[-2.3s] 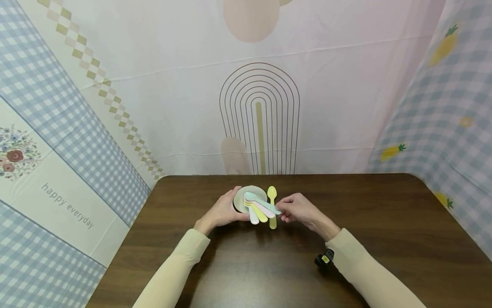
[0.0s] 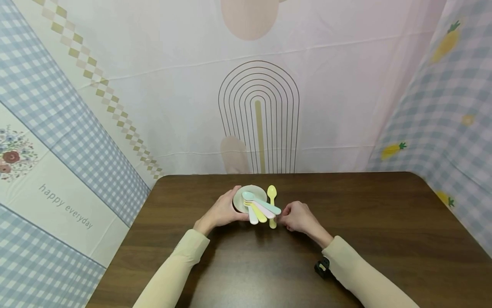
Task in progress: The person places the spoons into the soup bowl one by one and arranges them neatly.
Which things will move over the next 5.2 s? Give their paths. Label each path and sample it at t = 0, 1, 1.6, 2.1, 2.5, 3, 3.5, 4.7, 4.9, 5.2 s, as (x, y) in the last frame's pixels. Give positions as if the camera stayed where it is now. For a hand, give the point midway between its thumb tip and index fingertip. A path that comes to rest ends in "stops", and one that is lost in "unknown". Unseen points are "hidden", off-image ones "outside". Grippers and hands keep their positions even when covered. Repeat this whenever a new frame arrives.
right hand: (281, 221) (280, 222) (279, 223) (280, 224) (281, 224) (281, 225) (282, 224) (285, 215) (286, 213) (288, 210)

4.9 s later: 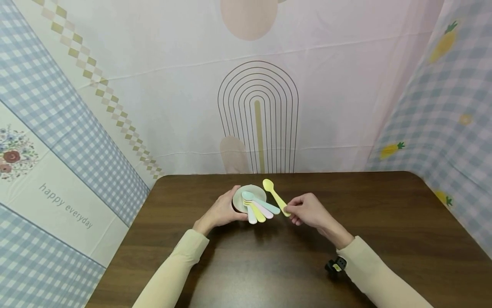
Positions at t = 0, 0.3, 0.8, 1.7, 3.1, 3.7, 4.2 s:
yellow plastic spoon: (277, 198) (277, 197) (271, 197) (265, 199) stops
right hand: (285, 212) (287, 209) (286, 207) (282, 204) (276, 204) stops

